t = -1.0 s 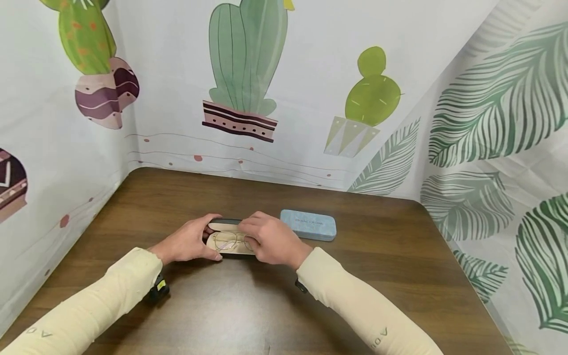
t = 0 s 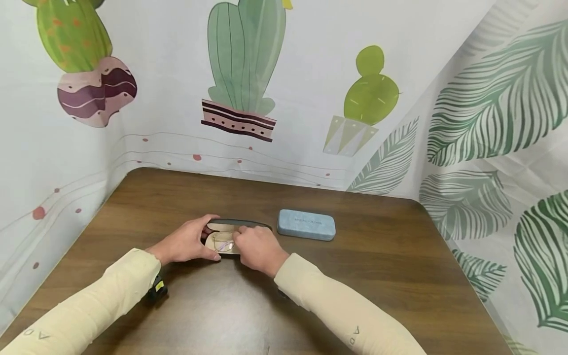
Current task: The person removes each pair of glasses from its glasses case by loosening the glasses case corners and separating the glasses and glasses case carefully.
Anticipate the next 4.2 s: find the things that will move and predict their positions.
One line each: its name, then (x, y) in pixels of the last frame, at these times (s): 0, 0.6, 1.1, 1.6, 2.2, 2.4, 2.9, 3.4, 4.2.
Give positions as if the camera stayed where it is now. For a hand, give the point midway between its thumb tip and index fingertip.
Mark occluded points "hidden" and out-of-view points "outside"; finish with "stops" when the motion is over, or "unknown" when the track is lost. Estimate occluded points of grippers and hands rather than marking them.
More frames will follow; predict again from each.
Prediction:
wire-frame eyeglasses: (233, 244) (233, 240) (232, 239) (233, 238) (233, 238) (232, 238) (231, 236) (231, 234) (232, 228)
right hand: (243, 244) (242, 240) (242, 240) (244, 239) (243, 240) (243, 240) (240, 237) (239, 235) (244, 227)

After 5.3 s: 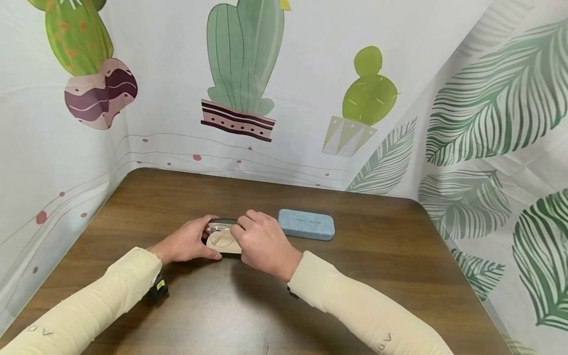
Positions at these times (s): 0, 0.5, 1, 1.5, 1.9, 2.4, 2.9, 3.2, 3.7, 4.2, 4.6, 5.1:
wire-frame eyeglasses: (230, 234) (225, 240) (222, 249) (221, 252) (221, 258) (220, 267) (220, 273) (221, 276) (223, 277) stops
right hand: (243, 235) (241, 245) (238, 252) (239, 256) (239, 263) (237, 271) (236, 277) stops

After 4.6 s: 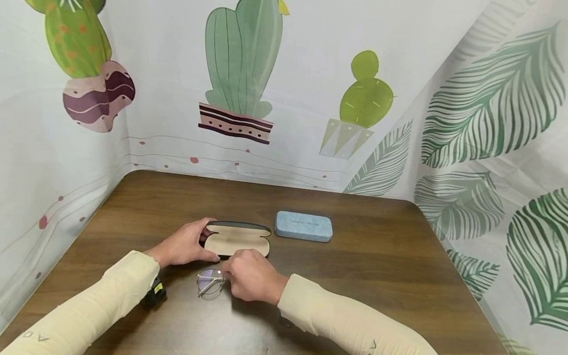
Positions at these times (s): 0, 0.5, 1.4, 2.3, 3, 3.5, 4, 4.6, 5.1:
right hand: (235, 280) (236, 279) (229, 270) (256, 251) (271, 237) (263, 229) (260, 229) stops

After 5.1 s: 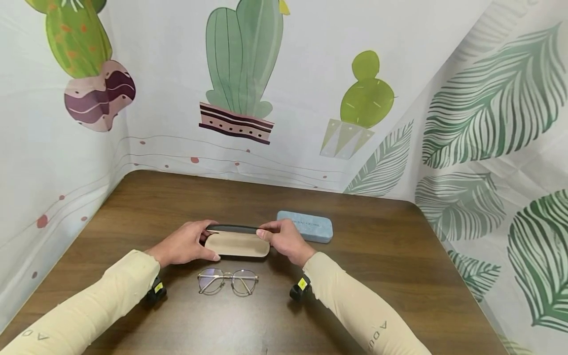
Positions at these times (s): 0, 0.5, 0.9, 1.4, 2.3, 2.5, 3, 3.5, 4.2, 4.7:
black glasses case: (238, 242) (238, 241) (238, 242) (238, 242) (237, 241) (237, 240) (237, 240) (237, 241) (234, 241) (233, 231)
right hand: (259, 233) (258, 235) (258, 235) (258, 236) (257, 238) (257, 239) (256, 240) (256, 241) (254, 244) (254, 234)

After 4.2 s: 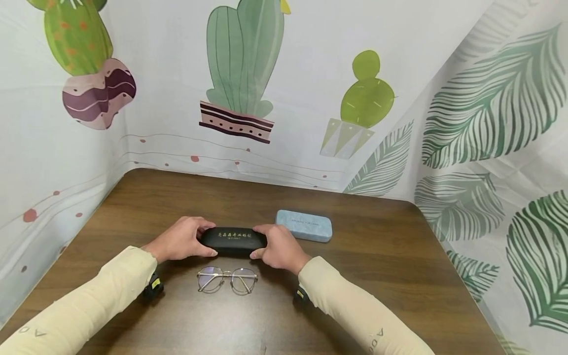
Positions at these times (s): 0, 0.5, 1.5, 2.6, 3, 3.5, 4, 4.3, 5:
black glasses case: (233, 241) (232, 230) (232, 211) (232, 212) (234, 211) (242, 213) stops
left hand: (217, 241) (216, 232) (217, 212) (217, 214) (218, 213) (223, 208) unknown
right hand: (253, 243) (254, 233) (253, 218) (252, 218) (252, 218) (262, 215) (280, 215) (291, 217) (317, 225)

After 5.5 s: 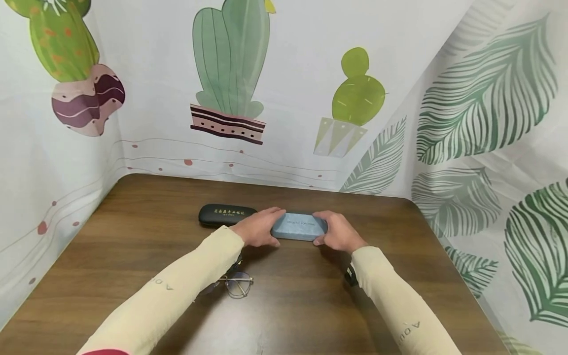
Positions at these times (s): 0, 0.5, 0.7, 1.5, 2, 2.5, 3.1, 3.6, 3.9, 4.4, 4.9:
right hand: (316, 229) (316, 230) (317, 229) (316, 225) (317, 223) (317, 220) (317, 213) (322, 206) (310, 218) (305, 229) (306, 229)

